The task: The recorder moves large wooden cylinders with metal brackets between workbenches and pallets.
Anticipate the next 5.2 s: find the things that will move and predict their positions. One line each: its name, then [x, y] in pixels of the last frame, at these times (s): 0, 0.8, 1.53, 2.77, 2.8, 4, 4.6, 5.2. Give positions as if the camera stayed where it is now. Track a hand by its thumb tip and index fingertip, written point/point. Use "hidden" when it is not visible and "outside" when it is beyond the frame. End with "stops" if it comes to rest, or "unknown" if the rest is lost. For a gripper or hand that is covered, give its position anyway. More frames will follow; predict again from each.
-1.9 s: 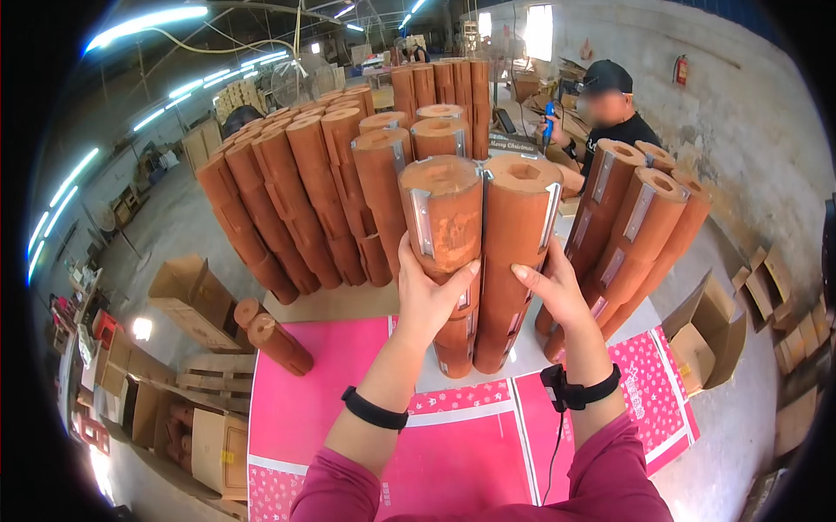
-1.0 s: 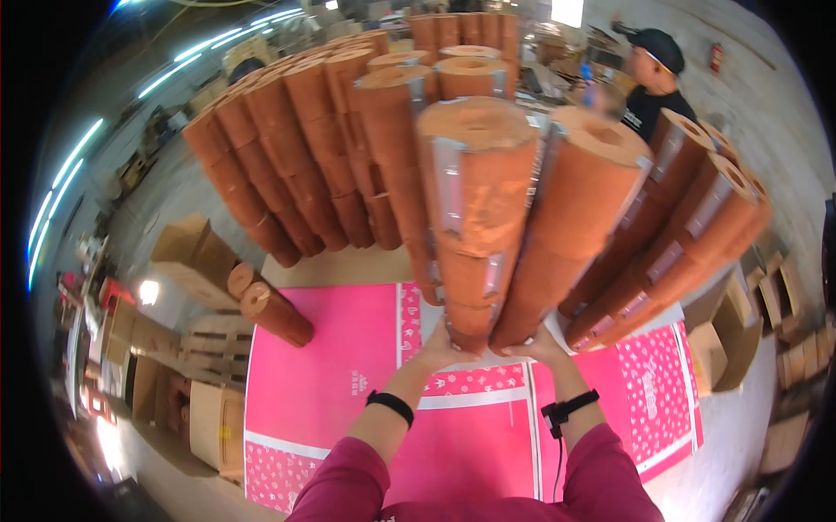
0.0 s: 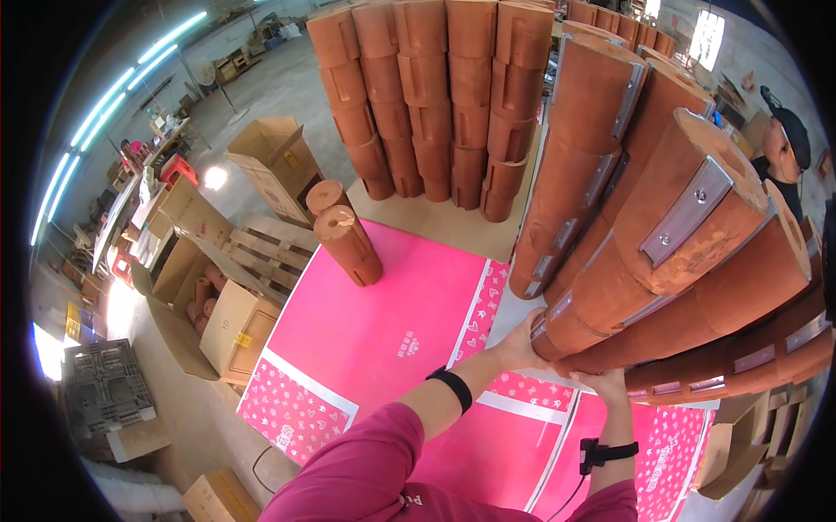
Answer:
stack of wooden cylinders with metal brackets, scuffed: [647, 248] [591, 278] [520, 335] [155, 422] [149, 419] [119, 490] [99, 446] [79, 391]
stack of wooden cylinders with metal brackets: [705, 298] [688, 320] [641, 439] [170, 425] [164, 412] [112, 435] [99, 401] [85, 349]
left hand: [554, 370]/[549, 307] [521, 392]/[522, 342] [412, 482]/[414, 423] outside outside [165, 498]/[156, 490] [134, 455]/[127, 446] [107, 393]/[104, 388]
right hand: [573, 378]/[590, 347] [548, 399]/[574, 363] [426, 511]/[465, 467] outside/[254, 521] outside/[250, 520] [161, 487]/[153, 463] [130, 445]/[124, 426] [104, 385]/[103, 371]

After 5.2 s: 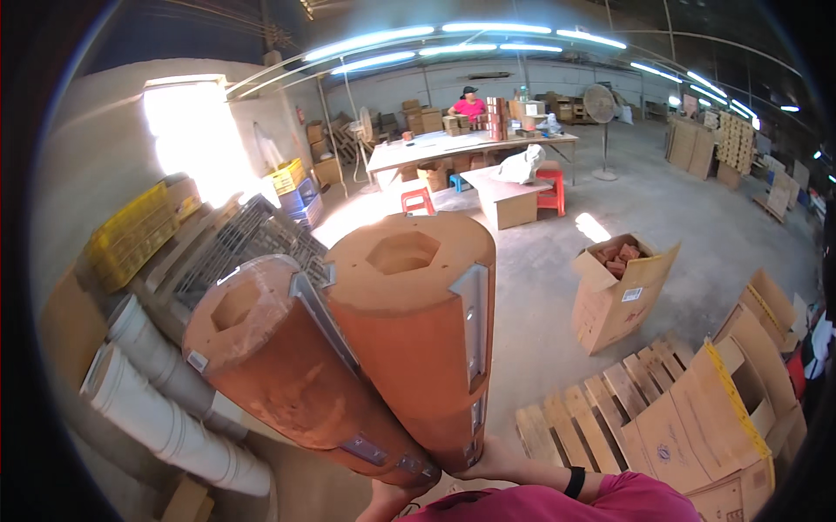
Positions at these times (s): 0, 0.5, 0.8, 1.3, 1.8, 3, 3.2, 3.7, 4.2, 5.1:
stack of wooden cylinders with metal brackets, scuffed: [294, 378] [333, 246] [360, 196] [392, 160] [408, 145] [474, 120] [477, 117] [477, 116] [480, 118] [464, 133]
stack of wooden cylinders with metal brackets: [418, 333] [409, 223] [425, 186] [436, 156] [447, 138] [474, 110] [475, 107] [487, 108] [496, 112] [497, 128]
left hand: [437, 483]/[420, 456] [428, 330]/[423, 318] [435, 268]/[430, 259] [435, 215]/[435, 210] [444, 188]/[441, 184] [462, 152]/[462, 148] [462, 149]/[463, 146] [468, 144]/[470, 141] [474, 141]/[477, 140] [479, 152]/[481, 152]
right hand: [456, 475]/[459, 429] [441, 323]/[449, 300] [442, 267]/[452, 254] [442, 212]/[452, 206] [450, 183]/[457, 178] [463, 141]/[466, 138] [464, 139]/[466, 136] [471, 137]/[478, 135] [479, 139]/[484, 140] [484, 151]/[486, 149]

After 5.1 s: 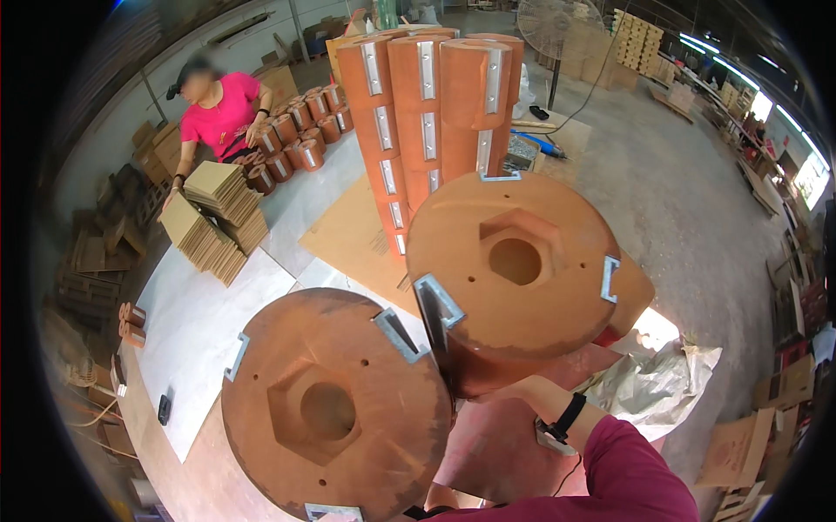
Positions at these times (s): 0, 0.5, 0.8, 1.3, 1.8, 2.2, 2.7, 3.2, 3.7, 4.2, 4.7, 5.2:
stack of wooden cylinders with metal brackets, scuffed: [337, 405] [341, 363] [324, 349] [320, 347] [330, 367] [338, 345] [355, 344] [421, 363] stops
stack of wooden cylinders with metal brackets: [512, 281] [469, 256] [437, 238] [439, 233] [419, 235] [417, 226] [429, 261] [466, 299] stops
white woven sack: [653, 388] [653, 388] [653, 388] [653, 388] [653, 388] [653, 388] [653, 388] [653, 388] [633, 394] [663, 434] [688, 501] hidden
left hand: [455, 416]/[454, 402] [470, 404]/[445, 388] [465, 398]/[434, 384] [466, 402]/[440, 385] [460, 400]/[430, 382] [453, 397]/[423, 375] [436, 393]/[403, 370] [421, 429]/[389, 414] [449, 514]/[417, 502] [441, 505]/[420, 485] [430, 504]/[416, 482] [536, 509]/[531, 484]
right hand: [468, 397]/[457, 369] [469, 388]/[460, 350] [468, 380]/[452, 336] [477, 381]/[451, 330] [471, 379]/[452, 333] [469, 370]/[445, 329] [450, 370]/[452, 325] [636, 384]/[651, 382] [627, 396]/[628, 401] [645, 465]/[637, 466] outside unknown

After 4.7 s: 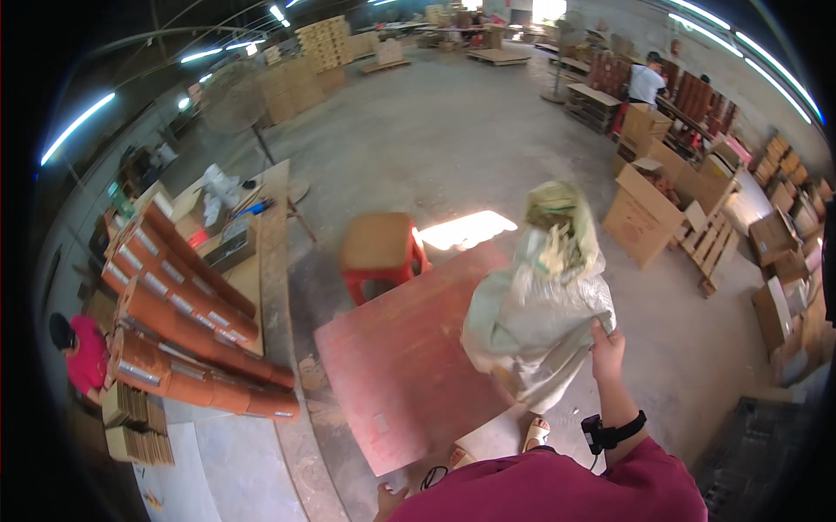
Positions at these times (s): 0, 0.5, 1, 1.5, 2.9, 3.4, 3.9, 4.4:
white woven sack: [542, 307] [678, 364] [706, 313] [686, 213] [470, 110] [405, 104] [347, 132] [305, 158]
left hand: [405, 490]/[383, 485] [474, 425]/[448, 414] [537, 376]/[514, 373] [573, 281]/[556, 279] [460, 208]/[455, 223] [409, 204]/[405, 217] [401, 198]/[404, 212] [384, 206]/[389, 215]
right hand: [596, 320]/[591, 322] [706, 358]/[704, 355] [736, 317]/[734, 313] [696, 228]/[695, 231] [489, 107]/[489, 108] [424, 97]/[425, 98] [364, 123]/[362, 124] [319, 150]/[317, 151]

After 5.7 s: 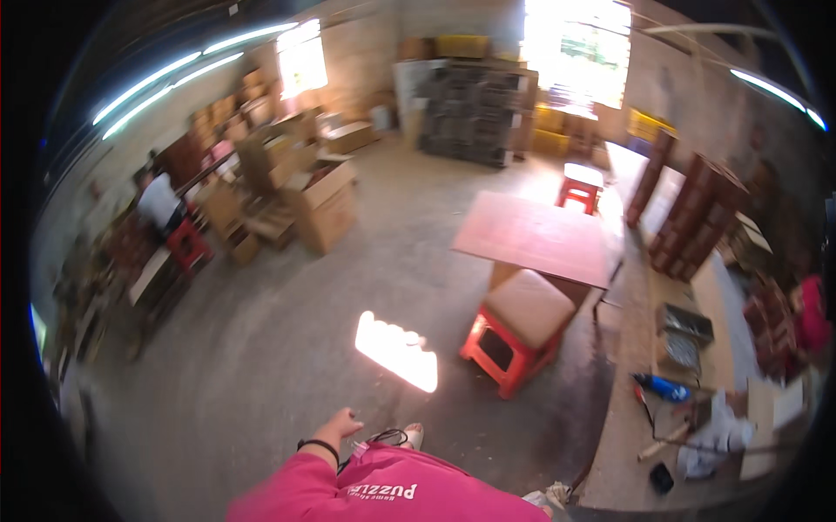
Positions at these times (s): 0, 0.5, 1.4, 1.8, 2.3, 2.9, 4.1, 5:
left hand: [363, 426]/[352, 415] [313, 426]/[303, 426] [350, 266]/[344, 270] [336, 238]/[329, 244] [371, 186]/[368, 192] [358, 158]/[354, 163] [312, 152]/[310, 157] [277, 150]/[274, 153]
right hand: [530, 506]/[529, 509] [495, 415]/[495, 415] [447, 229]/[445, 228] [433, 217]/[435, 219] [444, 180]/[446, 181] [439, 160]/[442, 163] [377, 134]/[378, 135] [316, 122]/[318, 123]

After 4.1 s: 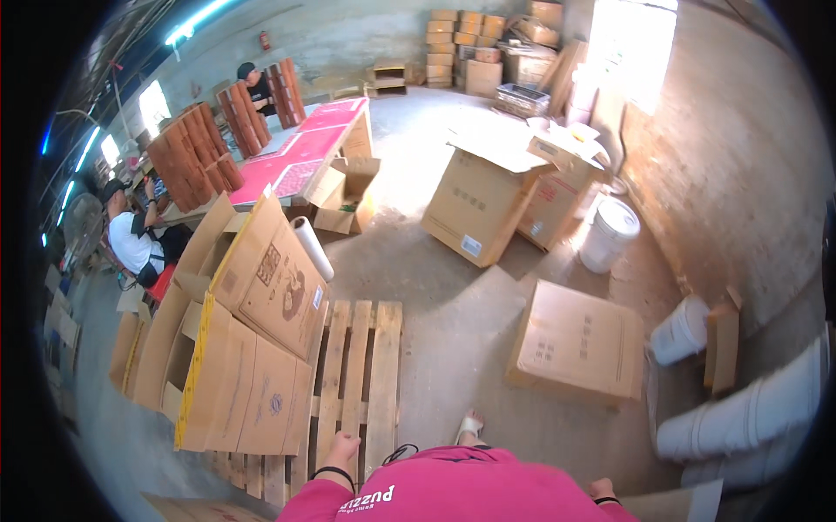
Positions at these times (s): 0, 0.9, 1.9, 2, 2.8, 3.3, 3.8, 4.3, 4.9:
large open cardboard box: [481, 198] [481, 198] [492, 180] [492, 181] [477, 109] [509, 91] [524, 116] stops
left hand: [361, 441]/[351, 437] [375, 264]/[367, 266] [354, 241]/[351, 241] [357, 238]/[353, 240] [371, 208]/[365, 211] [404, 159]/[399, 162] [416, 139]/[410, 141] [415, 133]/[409, 136] [415, 133]/[408, 135]
right hand: [594, 487]/[593, 488] [561, 260]/[565, 263] [502, 186]/[515, 184] [504, 188]/[515, 188] [477, 115]/[478, 115] [504, 102]/[504, 102] [518, 126]/[519, 126] [550, 155]/[562, 158] [550, 175]/[556, 176]

